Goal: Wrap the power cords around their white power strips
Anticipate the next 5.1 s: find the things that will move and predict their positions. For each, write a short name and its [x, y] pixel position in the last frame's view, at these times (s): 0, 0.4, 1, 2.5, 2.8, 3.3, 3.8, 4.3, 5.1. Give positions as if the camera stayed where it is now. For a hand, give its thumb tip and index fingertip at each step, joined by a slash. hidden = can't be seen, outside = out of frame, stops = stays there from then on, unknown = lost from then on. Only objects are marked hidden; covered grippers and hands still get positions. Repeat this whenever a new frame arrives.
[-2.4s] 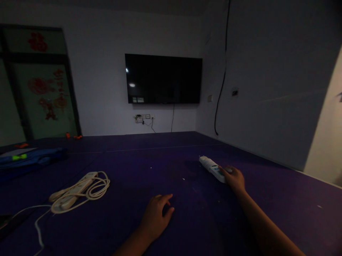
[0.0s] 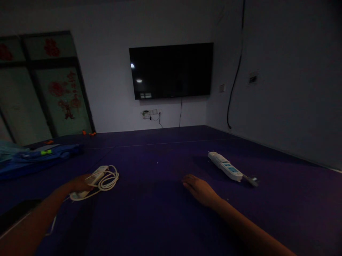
white power strip with long cord and red switch: [91, 183] hidden hidden [157, 185] [156, 185] [155, 183] stops
right hand: [184, 184]/[181, 186] [184, 185]/[181, 186] [185, 184]/[180, 177] [185, 198]/[174, 191] [184, 197]/[173, 188] [182, 190]/[174, 181] [175, 206]/[172, 184] [175, 190]/[175, 195] [175, 186]/[176, 194]

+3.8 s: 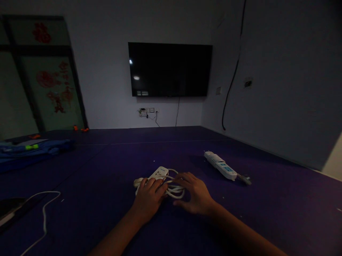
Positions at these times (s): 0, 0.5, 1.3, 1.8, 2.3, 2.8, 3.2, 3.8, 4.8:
left hand: [165, 194]/[168, 186] [162, 194]/[169, 185] [167, 194]/[171, 190] [165, 193]/[169, 190] [167, 197]/[170, 194] [166, 200]/[171, 198] [169, 199]/[173, 195] [170, 198]/[174, 192] [168, 202]/[172, 192]
right hand: [174, 204]/[171, 182] [175, 188]/[173, 193] [175, 184]/[175, 193] [178, 179]/[178, 190] [173, 196]/[168, 191] [173, 198]/[164, 189] [173, 196]/[170, 185] [181, 187]/[180, 179] [185, 180]/[186, 180]

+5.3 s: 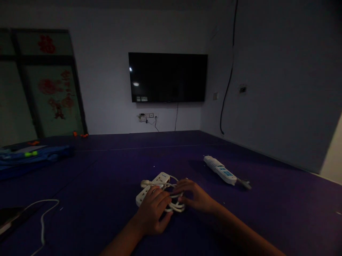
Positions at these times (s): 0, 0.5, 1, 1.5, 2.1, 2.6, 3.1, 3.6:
left hand: [171, 212]/[174, 203] [172, 211]/[174, 202] [168, 201]/[171, 195] [161, 194]/[166, 192] [164, 197]/[169, 194] [165, 199]/[170, 195] stops
right hand: [178, 203]/[173, 196] [178, 202]/[175, 196] [184, 192]/[182, 189] [190, 175]/[187, 172] [205, 169]/[207, 166] [202, 172]/[213, 165] [204, 172]/[202, 162] [186, 181]/[185, 184]

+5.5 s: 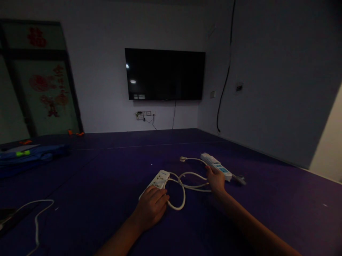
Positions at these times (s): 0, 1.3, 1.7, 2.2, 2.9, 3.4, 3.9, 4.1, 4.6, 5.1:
white power strip with long cord and red switch: [155, 186] [156, 185] [156, 185] [157, 184] [156, 185] [157, 184] [157, 184] [158, 186] [157, 186] [142, 169]
left hand: [166, 202]/[171, 199] [166, 199]/[169, 197] [167, 193]/[167, 198] [164, 186]/[164, 195] [165, 191]/[161, 186] [165, 194]/[165, 188] [165, 196]/[166, 183] [163, 194]/[157, 179] [157, 195]/[153, 182] [147, 178]/[136, 169]
right hand: [207, 166]/[204, 171] [198, 171]/[194, 167] [191, 171]/[188, 161] [183, 187]/[188, 160] [190, 171]/[191, 158] [176, 203]/[174, 172] [175, 202]/[164, 182] [180, 188]/[175, 169] [191, 170]/[198, 159] [189, 173]/[191, 162]

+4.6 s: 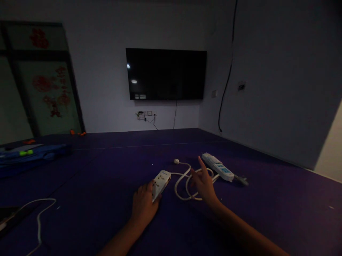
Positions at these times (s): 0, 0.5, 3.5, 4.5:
white power strip with long cord and red switch: [158, 186] [143, 169] [128, 160] [176, 184]
left hand: [157, 195]/[154, 182] [147, 178]/[137, 169] [132, 171]/[122, 164] [164, 206]/[163, 184]
right hand: [192, 170]/[199, 159] [190, 173]/[192, 162] [210, 164]/[205, 159] unknown

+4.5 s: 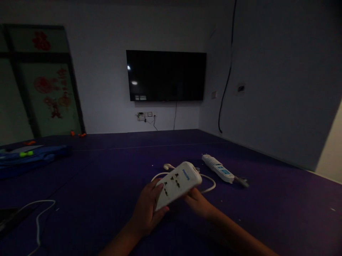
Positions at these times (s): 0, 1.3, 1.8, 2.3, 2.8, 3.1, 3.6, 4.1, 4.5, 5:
white power strip with long cord and red switch: [175, 186] [142, 168] [157, 179] [172, 193] [179, 193] [173, 187] [173, 184] [175, 186] [173, 194] [169, 202]
left hand: [164, 208]/[162, 186] [144, 180]/[136, 170] [152, 190]/[153, 174] [159, 208]/[164, 188] [166, 212]/[165, 192] [166, 203]/[161, 190] [164, 200]/[161, 186] [174, 207]/[163, 182] [166, 191]/[171, 194] [168, 194]/[169, 202]

